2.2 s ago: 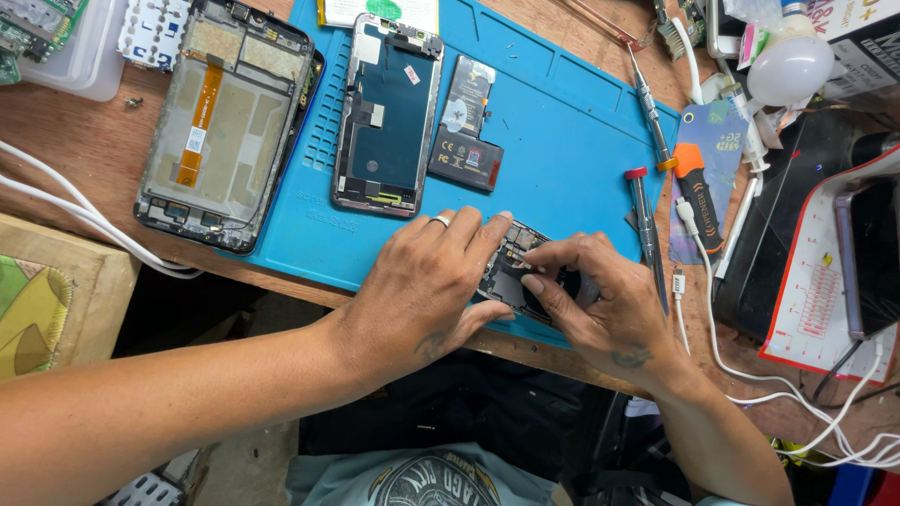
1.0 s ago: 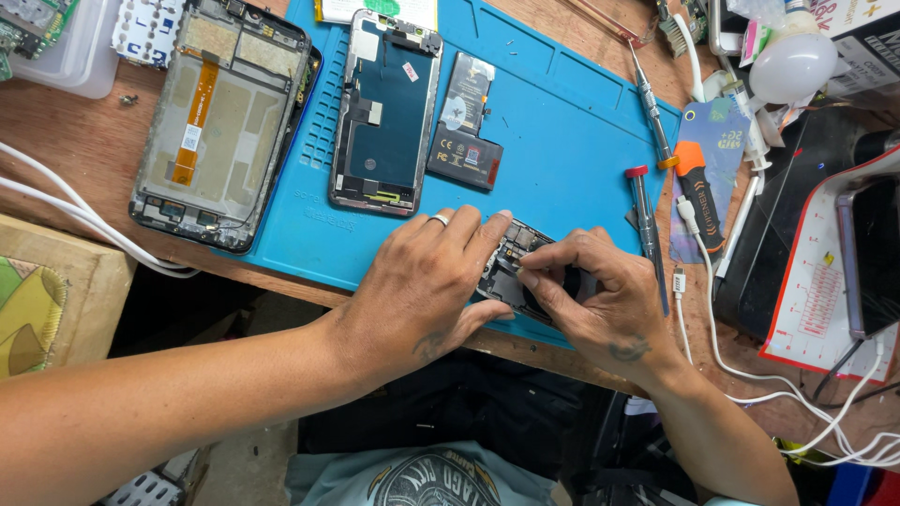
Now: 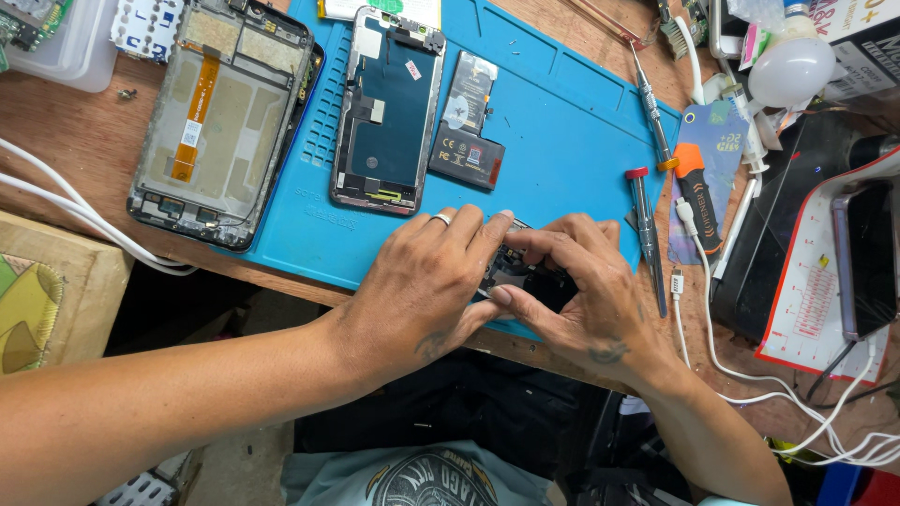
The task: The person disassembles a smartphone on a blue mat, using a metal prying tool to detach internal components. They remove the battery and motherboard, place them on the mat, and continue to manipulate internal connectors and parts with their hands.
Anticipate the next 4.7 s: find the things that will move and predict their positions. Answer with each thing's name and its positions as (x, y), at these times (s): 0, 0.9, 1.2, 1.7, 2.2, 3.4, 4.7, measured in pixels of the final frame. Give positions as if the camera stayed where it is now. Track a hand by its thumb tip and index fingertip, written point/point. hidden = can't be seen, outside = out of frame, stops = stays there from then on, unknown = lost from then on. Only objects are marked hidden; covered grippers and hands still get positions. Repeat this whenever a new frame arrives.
opened smartphone chassis: (532, 275) (523, 274) (523, 274) (517, 259) (514, 257) (534, 285) (520, 307)
left hand: (501, 316)/(503, 218) (495, 316)/(504, 217) (496, 314)/(504, 217) (497, 315)/(501, 218) (500, 315)/(500, 220) (503, 315)/(504, 221) (498, 283)/(498, 232)
right hand: (500, 298)/(511, 237) (490, 282)/(509, 251) (489, 283)/(506, 263) (493, 297)/(497, 274) (487, 290)/(498, 272) (534, 284)/(547, 250) (561, 260)/(579, 223)

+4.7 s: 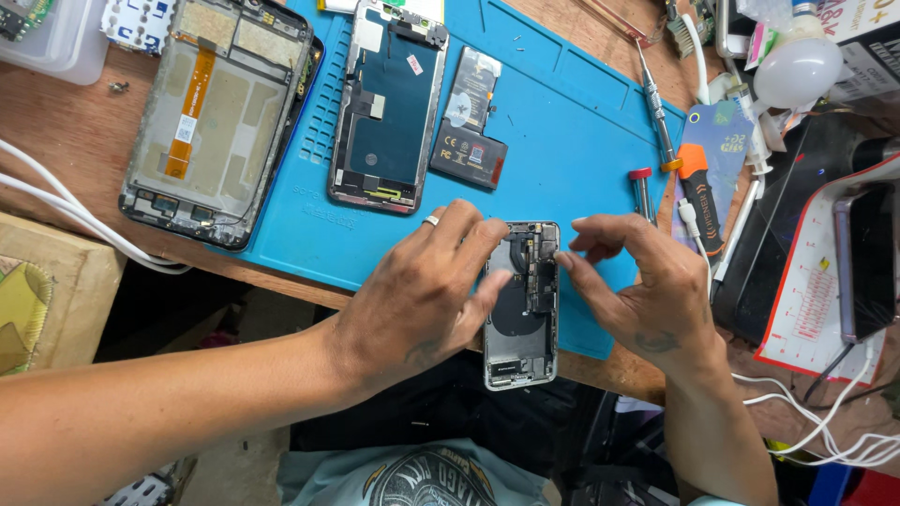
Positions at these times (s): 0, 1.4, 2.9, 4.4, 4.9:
thin metal prying tool: (651, 265) (651, 265) (651, 265) (735, 275) (679, 189)
left hand: (498, 281)/(499, 230) (487, 294)/(489, 214) (487, 288)/(486, 229) (491, 290)/(485, 247) (489, 286)/(481, 246)
right hand: (561, 258)/(580, 222) (512, 247)/(505, 224) (722, 177)/(736, 165) (756, 254)/(772, 236) (641, 212)/(617, 199)

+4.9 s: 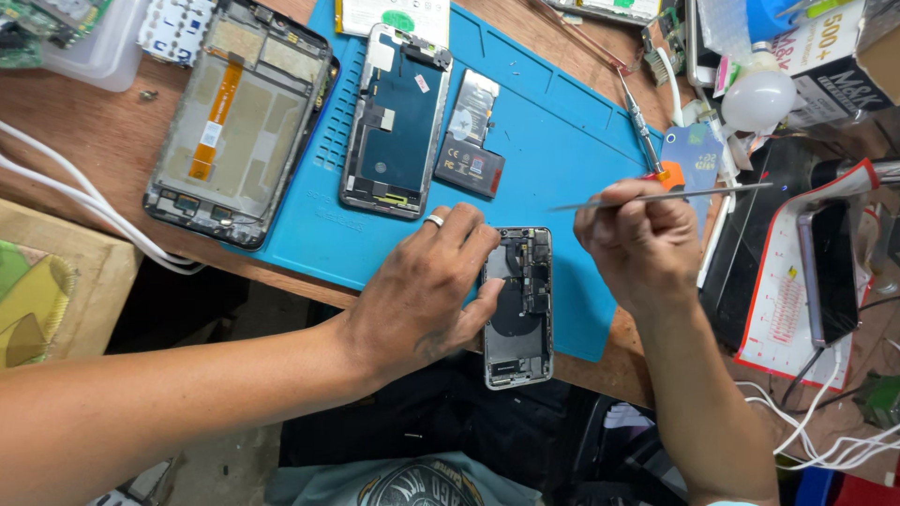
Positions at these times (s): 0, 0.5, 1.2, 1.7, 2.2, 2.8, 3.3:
thin metal prying tool: (664, 195) (596, 212) (600, 212) (597, 201) (597, 179) (601, 188) (599, 216)
right hand: (630, 217)/(608, 206) (565, 221)/(582, 209) (550, 228)/(567, 214) (551, 220)/(567, 205) (552, 206)/(555, 194) (556, 212)/(565, 195) (549, 231)/(564, 215)

